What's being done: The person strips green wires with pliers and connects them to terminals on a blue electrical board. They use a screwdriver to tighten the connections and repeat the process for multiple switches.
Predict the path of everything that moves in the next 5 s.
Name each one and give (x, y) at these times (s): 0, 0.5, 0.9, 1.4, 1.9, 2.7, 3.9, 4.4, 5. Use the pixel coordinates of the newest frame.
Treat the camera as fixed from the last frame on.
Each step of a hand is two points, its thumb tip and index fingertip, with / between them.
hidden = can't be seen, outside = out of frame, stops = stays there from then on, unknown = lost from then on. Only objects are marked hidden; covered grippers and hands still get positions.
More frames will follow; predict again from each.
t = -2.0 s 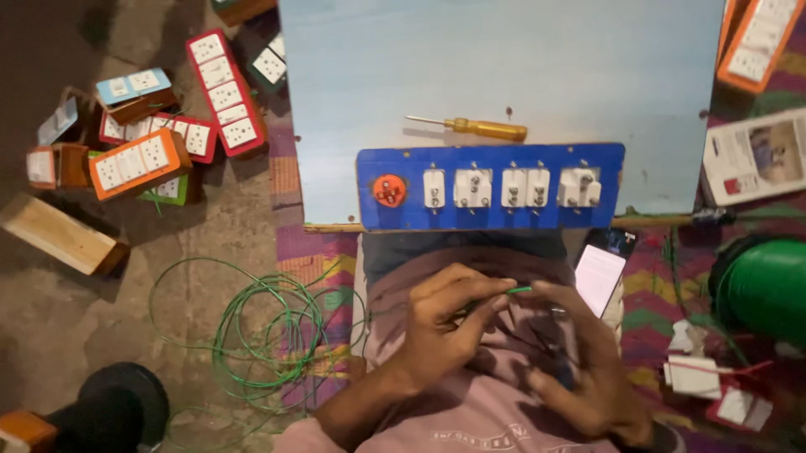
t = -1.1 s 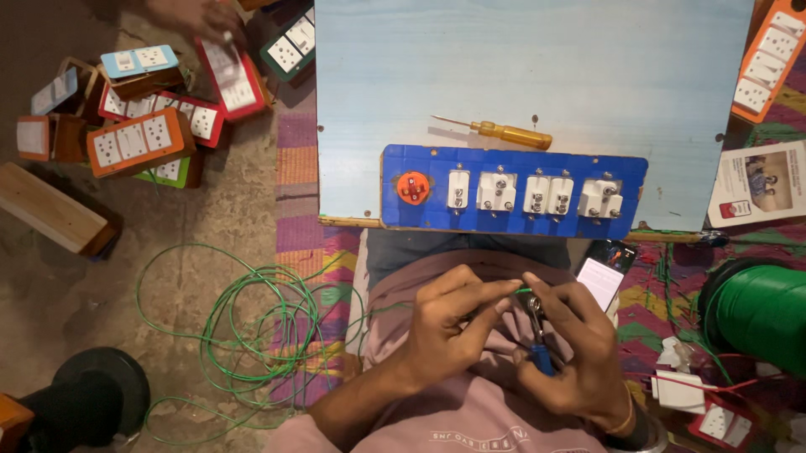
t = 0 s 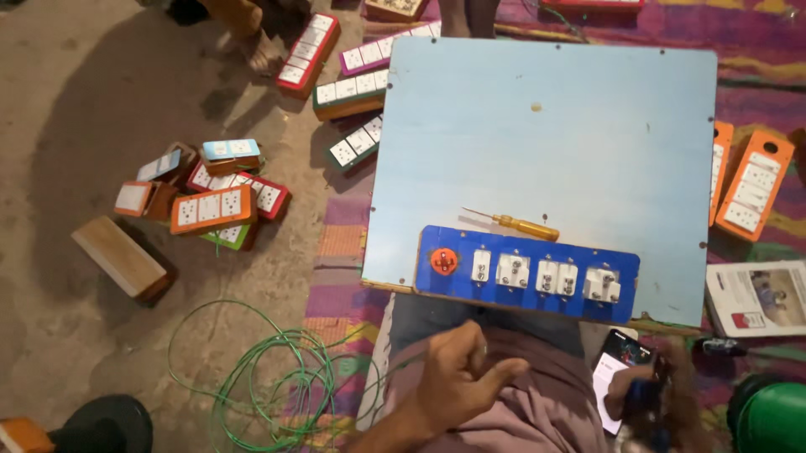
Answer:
blue-handled wire stripper pliers: (645, 396) (577, 142) (577, 167) (577, 167) (577, 167) (680, 330) (529, 384) (543, 402) (552, 404)
loosely coiled green wire: (272, 381) (296, 387) (295, 367) (293, 371) (296, 368) (276, 367) stops
left hand: (515, 360)/(479, 365) (509, 343)/(519, 322) (521, 353)/(524, 346) (527, 381)/(541, 369) (493, 342)/(506, 320) (486, 332)/(490, 315) (489, 353)/(490, 332) (515, 376)/(485, 359) (518, 371)/(472, 361)
right hand: (602, 414)/(635, 339) (568, 178)/(556, 124) (558, 377)/(550, 343) (568, 388)/(568, 372) (599, 216)/(601, 170) (618, 385)/(626, 298) (527, 413)/(522, 338) (542, 446)/(525, 355) (552, 451)/(526, 356)

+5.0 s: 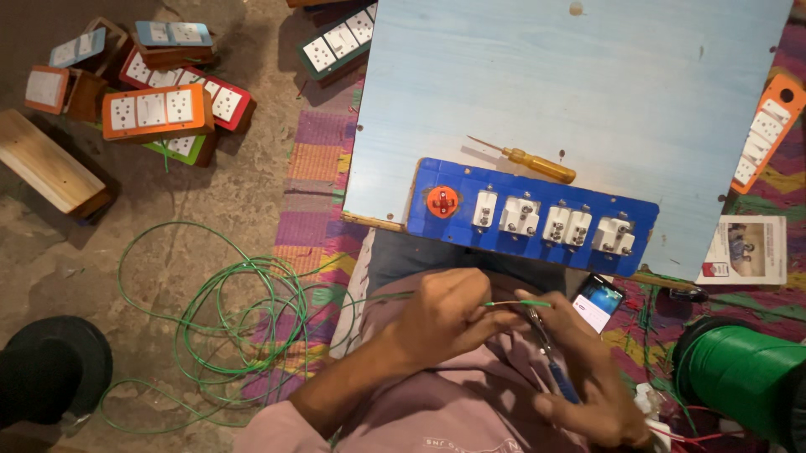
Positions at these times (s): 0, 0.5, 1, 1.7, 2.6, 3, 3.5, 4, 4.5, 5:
blue-handled wire stripper pliers: (552, 359) (642, 117) (610, 101) stops
loosely coiled green wire: (239, 315) (228, 326) (237, 319) (393, 287) (394, 293) (380, 294) (293, 303) (260, 306) (269, 296) (262, 300)
left hand: (521, 325)/(471, 312) (486, 277)/(497, 273) (508, 318)/(519, 320) (464, 337)/(472, 336) (476, 345)/(483, 342) (469, 335)/(479, 335) (498, 333)/(510, 319) (492, 355)/(499, 338) (444, 315)/(458, 306) (457, 267)/(471, 245)
right hand: (547, 405)/(525, 308) (604, 163)/(636, 66) (556, 320)/(536, 287) (528, 364)/(557, 356) (539, 357)/(561, 358) (526, 357)/(538, 351) (560, 347)/(589, 331) (553, 362)/(552, 342) (605, 340)/(606, 364) (689, 187)/(702, 180)

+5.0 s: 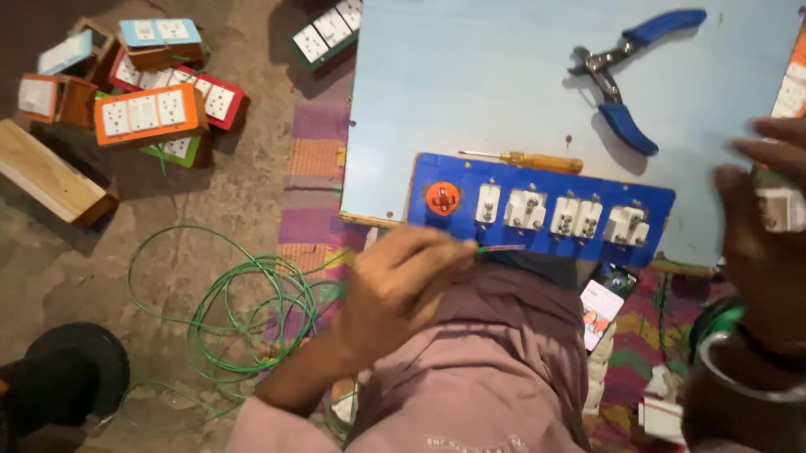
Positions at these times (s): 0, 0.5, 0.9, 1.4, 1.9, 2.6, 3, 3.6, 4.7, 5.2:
loosely coiled green wire: (252, 312) (290, 266) (291, 263) (291, 264) (288, 265) (294, 266) (294, 267) (259, 268) (248, 272) (248, 270)
left hand: (457, 268)/(470, 246) (511, 233)/(525, 210) (510, 233)/(518, 216) (510, 236)/(521, 214) (510, 237)/(522, 213) (512, 235)/(519, 212) (513, 238)/(521, 211) (508, 236)/(501, 227) (516, 242)/(500, 242) (518, 248)/(503, 247)
right hand: (706, 175)/(721, 168) (630, 182)/(638, 177) (625, 184)/(632, 188) (626, 188)/(632, 192) (623, 191)/(629, 191) (619, 189)/(627, 192) (611, 195)/(621, 191) (597, 233)/(585, 215) (595, 232)/(596, 220) (592, 232)/(593, 214)

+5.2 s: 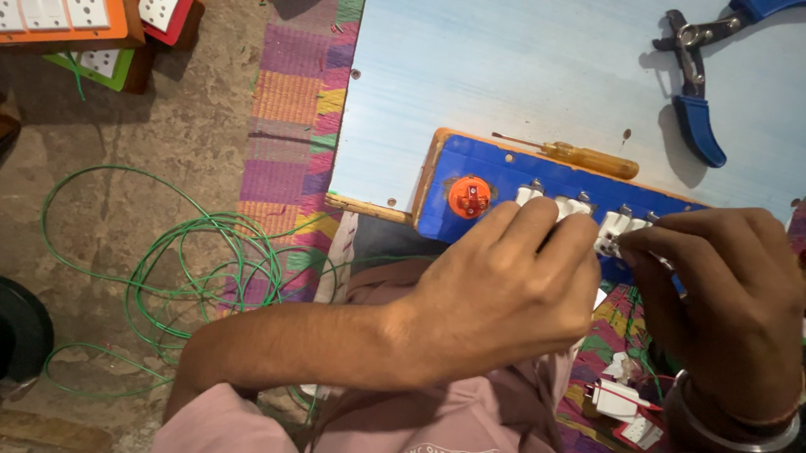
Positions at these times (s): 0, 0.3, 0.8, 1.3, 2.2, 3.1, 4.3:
loosely coiled green wire: (201, 271) (205, 276) (226, 284) (245, 281) (248, 276) stops
left hand: (556, 273)/(537, 271) (558, 273)/(543, 266) (551, 264)/(556, 249) (555, 270)/(551, 259) (579, 271)/(572, 259) (577, 265)/(567, 264) (576, 262)/(570, 263)
right hand: (635, 249)/(644, 231) (637, 249)/(637, 234) (642, 247)/(647, 229) (659, 248)/(683, 234) (626, 250)/(640, 232) (628, 248)/(642, 239) (640, 250)/(665, 241)

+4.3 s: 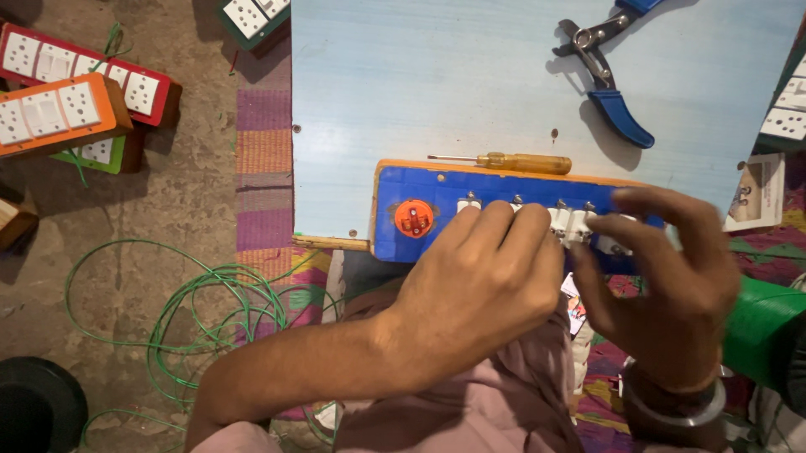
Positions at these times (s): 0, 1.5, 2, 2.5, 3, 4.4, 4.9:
loosely coiled green wire: (214, 320) (191, 327) (192, 328) (211, 320) (220, 319) (197, 330) (194, 347)
left hand: (520, 262)/(512, 264) (516, 266)/(507, 274) (523, 262)/(510, 267) (534, 256)/(527, 250) (533, 239)/(536, 225) (527, 233)/(536, 217) (533, 230)/(548, 216)
right hand: (586, 241)/(601, 230) (601, 248)/(604, 230) (619, 231)/(628, 210) (603, 241)/(613, 227) (602, 241)/(618, 228) (591, 220)/(618, 228) (593, 217)/(619, 219)

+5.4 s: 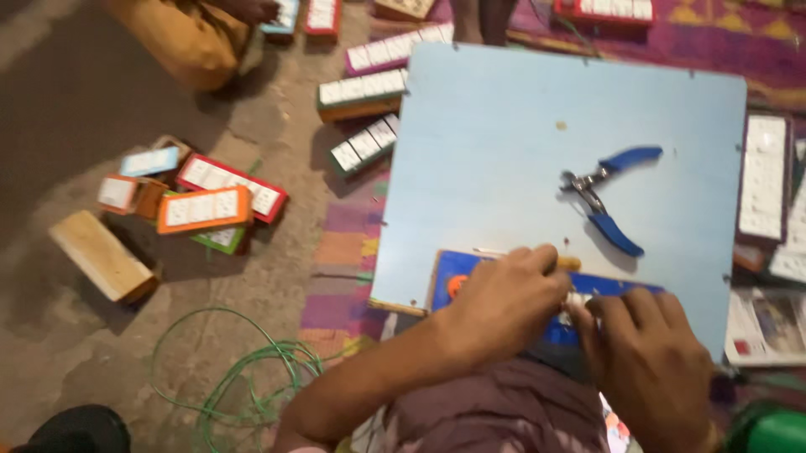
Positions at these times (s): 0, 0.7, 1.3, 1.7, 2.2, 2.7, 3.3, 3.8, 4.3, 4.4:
loosely coiled green wire: (249, 384) (224, 404) (208, 418) (205, 417) (210, 416) (292, 374) (292, 359) (298, 353) (304, 358) (306, 359)
yellow-handled screwdriver: (544, 259) (544, 259) (544, 259) (544, 259) (544, 259) (526, 254) (694, 313) (651, 334) stops
left hand: (550, 302)/(552, 292) (562, 309)/(565, 292) (561, 311)/(555, 301) (552, 312)/(553, 296) (556, 311)/(569, 289) (547, 311)/(559, 307) (583, 316)/(584, 308) (583, 312)/(589, 310) (591, 313)/(595, 309) (592, 315)/(595, 310)
right hand: (576, 306)/(595, 311) (570, 301)/(593, 312) (586, 307)/(611, 314) (596, 318)/(597, 306) (591, 323)/(602, 328) (550, 255)/(554, 247) (700, 318)/(744, 281) (685, 346)/(724, 328) (683, 351)/(710, 334) (693, 358)/(724, 342)

